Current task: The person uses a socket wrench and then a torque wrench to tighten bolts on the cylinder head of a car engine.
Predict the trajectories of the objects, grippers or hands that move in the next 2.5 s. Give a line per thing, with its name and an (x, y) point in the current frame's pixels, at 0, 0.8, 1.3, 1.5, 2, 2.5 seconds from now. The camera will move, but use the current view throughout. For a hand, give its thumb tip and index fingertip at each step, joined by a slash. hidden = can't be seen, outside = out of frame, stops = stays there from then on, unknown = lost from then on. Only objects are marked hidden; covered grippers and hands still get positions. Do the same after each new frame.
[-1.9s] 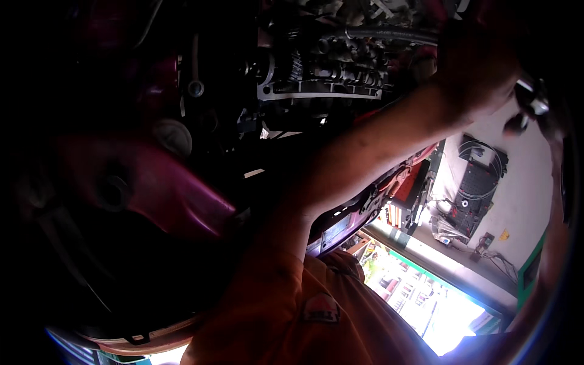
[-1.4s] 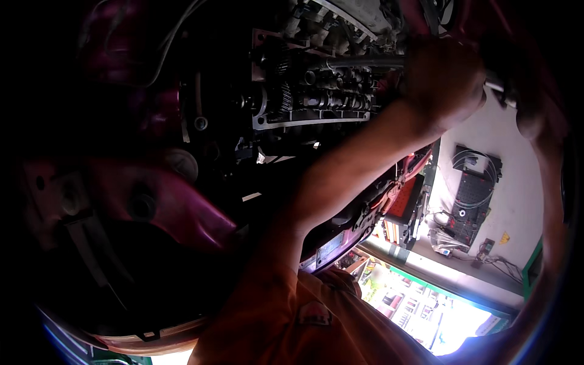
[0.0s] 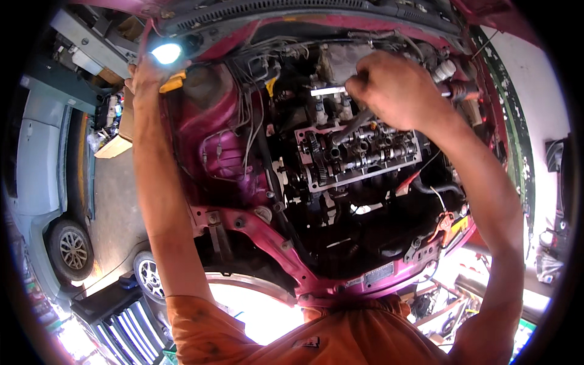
ratchet wrench with long extension and orange-black handle: (367, 114) (375, 117) (368, 114) (359, 113) (380, 103) (369, 106)
yellow flashlight: (167, 62) (200, 130) (194, 109) (194, 106) (184, 116) (188, 132)
left hand: (187, 54)/(159, 33) (188, 152)/(198, 102) (207, 127)/(226, 95) (203, 113)/(227, 82) (174, 114)/(189, 80) (168, 123)/(183, 85)
right hand: (351, 85)/(369, 77) (365, 90)/(370, 82) (365, 93)/(373, 88) (346, 84)/(377, 97) (387, 81)/(371, 62) (375, 78)/(362, 63)

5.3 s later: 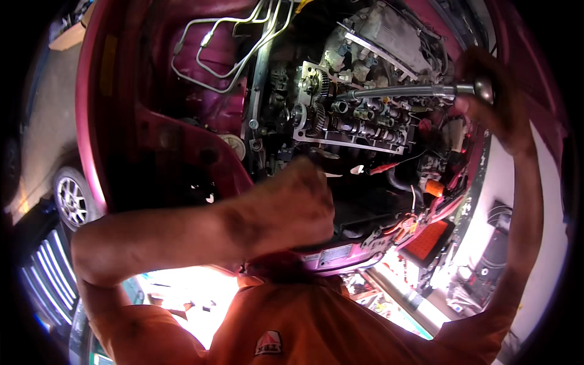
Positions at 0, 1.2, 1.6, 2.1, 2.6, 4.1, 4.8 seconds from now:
ratchet wrench with long extension and orange-black handle: (452, 90) (457, 88) (474, 122) (443, 90) (462, 107) (497, 141) (485, 123)
left hand: (295, 202)/(300, 189) (282, 238)/(283, 230) (273, 233)/(286, 219) (272, 230)/(280, 217) (286, 208)/(288, 201) (280, 132)/(275, 126) (440, 128)/(445, 91)
right hand: (453, 95)/(462, 74) (476, 81)/(473, 62) (476, 94)/(486, 92) (476, 91)/(482, 91) (474, 100)/(483, 102) (511, 139)/(512, 141) (499, 114)/(497, 104)

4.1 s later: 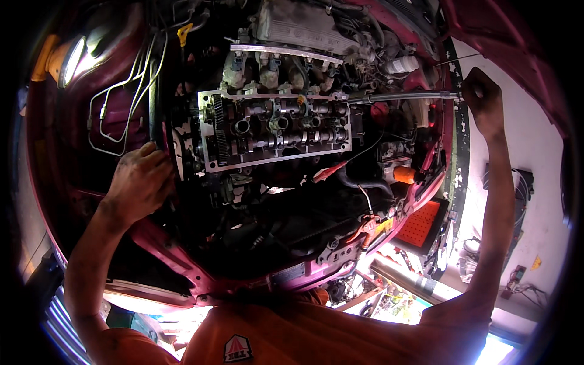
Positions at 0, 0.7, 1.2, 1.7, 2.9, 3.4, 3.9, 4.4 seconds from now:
ratchet wrench with long extension and orange-black handle: (449, 95) (425, 79) (395, 82) (443, 88) (403, 89) (429, 89) (416, 77) (408, 49)
left hand: (171, 177)/(162, 174) (360, 106)/(353, 59) (418, 98)/(417, 89) (420, 84)/(421, 77) (387, 82)/(382, 62) (412, 97)/(411, 81) (419, 80)/(415, 77) (386, 51)/(382, 50)
right hand: (467, 85)/(469, 87) (438, 59)/(435, 50) (444, 146)/(424, 129) (462, 155)/(442, 132) (427, 102)/(417, 77) (447, 90)/(441, 66) (435, 72)/(428, 85) (387, 58)/(397, 50)

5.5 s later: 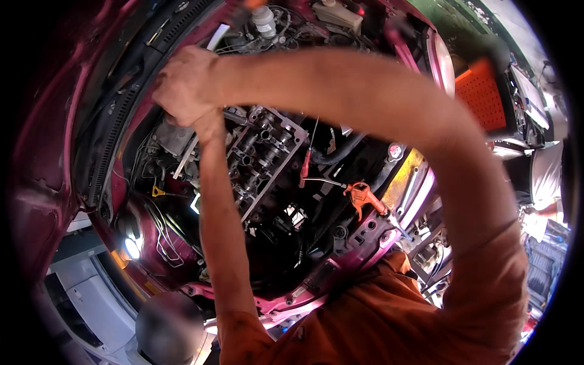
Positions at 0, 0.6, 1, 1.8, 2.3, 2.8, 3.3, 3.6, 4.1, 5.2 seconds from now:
ratchet wrench with long extension and orange-black handle: (215, 40) (207, 102) (219, 74) (225, 53) (220, 65) (219, 65) (211, 66) (209, 60) (216, 78) (223, 72)
left hand: (205, 76)/(209, 70) (165, 237)/(161, 235) (152, 278)/(150, 277) (152, 276)/(150, 274) (152, 275)/(149, 274) (152, 274)/(151, 273) (153, 273)/(152, 272) (153, 272)/(152, 272) (153, 273)/(153, 272) (196, 212)/(180, 200)
right hand: (175, 114)/(172, 102) (199, 85)/(191, 74) (202, 52)/(197, 45) (208, 37)/(201, 39) (198, 52)/(198, 48) (203, 53)/(201, 50) (195, 46)/(189, 48) (191, 42)/(184, 43) (203, 61)/(191, 65) (183, 70)/(195, 50)

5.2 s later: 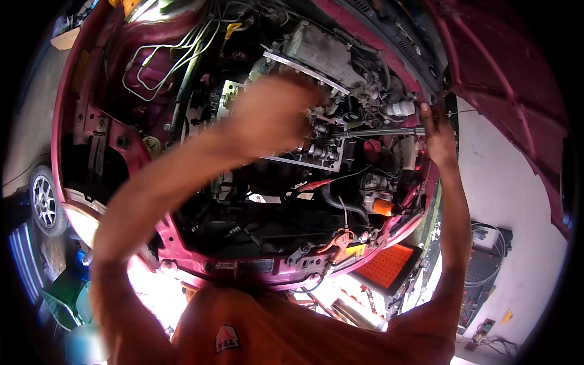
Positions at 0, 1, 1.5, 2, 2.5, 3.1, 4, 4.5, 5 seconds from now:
ratchet wrench with long extension and orange-black handle: (415, 131) (424, 141) (418, 144) (427, 149) (424, 146) (427, 141) (422, 144) (422, 141) (419, 139)
left hand: (300, 126)/(307, 100) (412, 149)/(407, 146) (418, 146)/(415, 144) (416, 159)/(416, 152) (416, 157)/(413, 152) (416, 145)/(413, 140) (411, 147)/(409, 144) (411, 145)/(413, 137) (418, 133)/(408, 138)
right hand: (423, 108)/(423, 106) (440, 174)/(435, 178) (432, 146)/(424, 143) (436, 102)/(433, 99) (432, 114)/(428, 104) (439, 149)/(437, 154) (439, 127)/(434, 128) (437, 159)/(434, 164) (405, 159)/(417, 157)

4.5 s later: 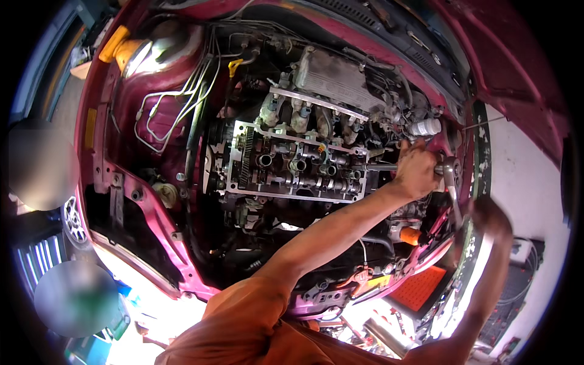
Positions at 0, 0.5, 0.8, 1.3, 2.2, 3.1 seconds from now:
ratchet wrench with long extension and orange-black handle: (450, 172) (445, 173) (444, 173) (437, 161) (437, 149) (348, 332)
left hand: (439, 177)/(441, 167) (446, 163)/(436, 168) (430, 178)/(432, 167) (453, 151)/(440, 151) (444, 132)/(439, 135) (288, 338)/(295, 335)
right hand: (465, 194)/(463, 197) (422, 205)/(440, 198) (459, 199)/(466, 173) (452, 180)/(455, 173) (455, 155)/(456, 150) (339, 345)/(349, 339)

